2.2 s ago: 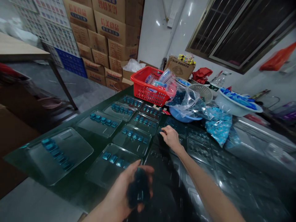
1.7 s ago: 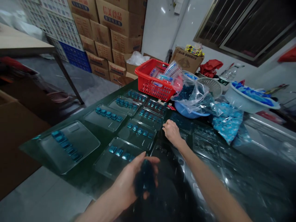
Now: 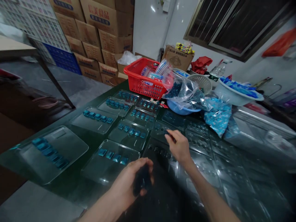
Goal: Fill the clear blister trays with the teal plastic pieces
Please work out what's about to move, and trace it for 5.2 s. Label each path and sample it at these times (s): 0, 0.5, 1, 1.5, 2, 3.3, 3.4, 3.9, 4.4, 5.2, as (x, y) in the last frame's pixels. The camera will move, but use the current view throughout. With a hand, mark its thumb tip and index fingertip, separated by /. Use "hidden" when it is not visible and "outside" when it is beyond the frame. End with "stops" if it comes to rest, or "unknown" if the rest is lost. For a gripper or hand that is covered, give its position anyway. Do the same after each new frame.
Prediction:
handful of teal plastic pieces: (142, 179) (136, 181) (133, 181) (134, 181) (135, 183) (143, 185) (145, 184) (149, 191) (146, 193) (143, 187)
teal plastic piece: hidden hidden hidden hidden hidden (147, 171) (150, 171) (160, 175) (159, 179) (176, 130)
left hand: (147, 158)/(152, 163) (143, 160)/(149, 164) (141, 161)/(146, 166) (141, 162)/(147, 166) (141, 164)/(147, 168) (148, 162)/(152, 163) (150, 164)/(154, 163) (156, 169)/(159, 175) (154, 171)/(152, 176) (150, 167)/(153, 168)
right hand: (167, 137)/(165, 133) (163, 128)/(164, 128) (163, 130)/(163, 129) (164, 130)/(163, 130) (163, 127)/(163, 119) (152, 174)/(154, 177) (155, 171)/(157, 176) (162, 169)/(162, 173) (160, 172)/(159, 175) (176, 131)/(175, 129)

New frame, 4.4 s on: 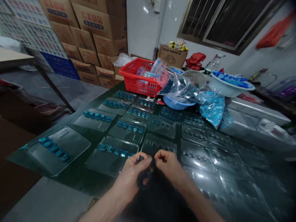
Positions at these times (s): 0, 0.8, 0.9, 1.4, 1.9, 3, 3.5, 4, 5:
handful of teal plastic pieces: (144, 177) (141, 172) (140, 172) (138, 172) (140, 167) (142, 181) (141, 182) (141, 184) (142, 182)
teal plastic piece: (153, 162) (171, 123) (168, 122) (163, 122) (162, 124) stops
left hand: (150, 158)/(148, 163) (146, 155)/(150, 157) (145, 155)/(149, 157) (144, 155)/(147, 157) (143, 150)/(149, 153) (146, 159)/(149, 160) (149, 161)/(149, 164) (151, 164)/(150, 166) (152, 162)/(152, 165)
right hand: (157, 160)/(156, 163) (171, 124)/(170, 123) (169, 122)/(168, 121) (165, 121)/(164, 121) (164, 123)/(163, 126) (152, 165)/(153, 162) (150, 167)/(151, 161) (151, 168)/(155, 165) (149, 169)/(156, 165)

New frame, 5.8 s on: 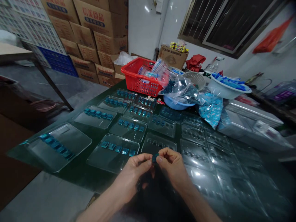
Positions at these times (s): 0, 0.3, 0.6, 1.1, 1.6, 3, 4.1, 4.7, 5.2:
teal plastic piece: (155, 158) (156, 161) (156, 164) stops
left hand: (153, 161)/(156, 162) (154, 164)/(157, 164) (155, 167)/(155, 164) (154, 167)/(154, 165) (154, 168)/(151, 168) (157, 166)/(157, 168) (156, 163)/(157, 168) (156, 162)/(156, 171) (155, 163)/(156, 171)
right hand: (158, 158)/(160, 160) (158, 160)/(159, 161) (158, 162)/(158, 164) (158, 162)/(157, 164) (158, 163)/(157, 165) (161, 166)/(161, 168) (160, 167)/(159, 163) (158, 168)/(157, 168) (160, 167)/(157, 166)

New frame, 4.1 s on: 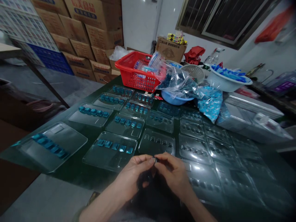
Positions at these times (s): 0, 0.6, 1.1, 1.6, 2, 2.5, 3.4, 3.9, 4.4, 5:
handful of teal plastic pieces: (144, 179) (144, 179) (144, 180) (144, 176) (139, 167) (133, 156) (131, 158) (132, 160) (137, 169) (140, 170)
teal plastic piece: (156, 160) (153, 160) (154, 160) (154, 157) (175, 117) (175, 108) (164, 119) stops
teal plastic piece: hidden hidden hidden hidden hidden hidden hidden hidden (144, 160) (148, 154)
left hand: (152, 161)/(154, 165) (152, 159)/(152, 168) (152, 160)/(153, 168) (150, 156)/(152, 160) (150, 148)/(152, 151) (142, 144)/(144, 143) (136, 139)/(142, 144) (133, 141)/(142, 144) (140, 149)/(147, 152) (146, 150)/(152, 156)
right hand: (157, 164)/(155, 160) (154, 165)/(153, 165) (157, 164)/(154, 163) (158, 161)/(155, 159) (176, 118)/(174, 117) (176, 108)/(174, 108) (166, 119)/(164, 118) (162, 123)/(161, 113) (150, 162)/(148, 163) (152, 156)/(149, 153)

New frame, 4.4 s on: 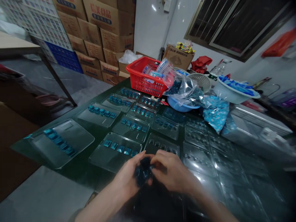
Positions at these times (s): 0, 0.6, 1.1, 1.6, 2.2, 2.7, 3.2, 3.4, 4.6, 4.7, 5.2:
handful of teal plastic pieces: (143, 173) (146, 175) (149, 169) (146, 166) (139, 167) (139, 166) (139, 165) (140, 163) (145, 164) stops
teal plastic piece: (150, 165) (155, 159) (157, 152) (158, 144) (175, 126) (173, 128) stops
left hand: (146, 153)/(153, 157) (153, 155)/(158, 162) (154, 150)/(160, 158) (152, 150)/(158, 155) (146, 150)/(152, 154) (145, 150)/(150, 153) (143, 149)/(151, 152) (142, 146)/(152, 150) (143, 146)/(153, 148) (144, 146)/(153, 149) (144, 148)/(152, 153)
right hand: (156, 168)/(154, 168) (159, 162)/(156, 159) (159, 156)/(156, 151) (161, 145)/(160, 140) (175, 126)/(175, 126) (174, 126)/(174, 127) (175, 130)/(173, 128) (175, 129)/(172, 128) (160, 163)/(156, 152) (154, 174)/(149, 164) (153, 175)/(150, 176)

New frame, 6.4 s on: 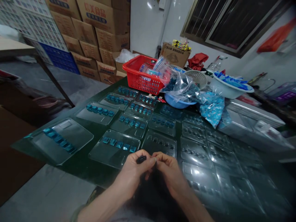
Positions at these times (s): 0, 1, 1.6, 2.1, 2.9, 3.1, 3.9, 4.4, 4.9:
handful of teal plastic pieces: (143, 166) (135, 162) (133, 155) (136, 164) (145, 169) (145, 171) (143, 167) (141, 166) (137, 160)
teal plastic piece: (154, 160) (150, 136) stops
teal plastic piece: hidden hidden hidden hidden (154, 154) (155, 156) (155, 151) (154, 140) (153, 139)
left hand: (153, 159)/(151, 163) (140, 147)/(144, 150) (133, 141)/(143, 142) (139, 144)/(146, 149) (151, 152)/(155, 156) (154, 155)/(155, 160) (150, 152)/(151, 150) (147, 152)/(150, 152) (140, 147)/(145, 148)
right hand: (156, 161)/(155, 166) (153, 136)/(153, 135) (151, 138)/(150, 134) (144, 154)/(140, 154) (158, 154)/(157, 158) (157, 154)/(157, 159) (160, 151)/(158, 150) (157, 139)/(157, 138) (156, 150)/(154, 139)

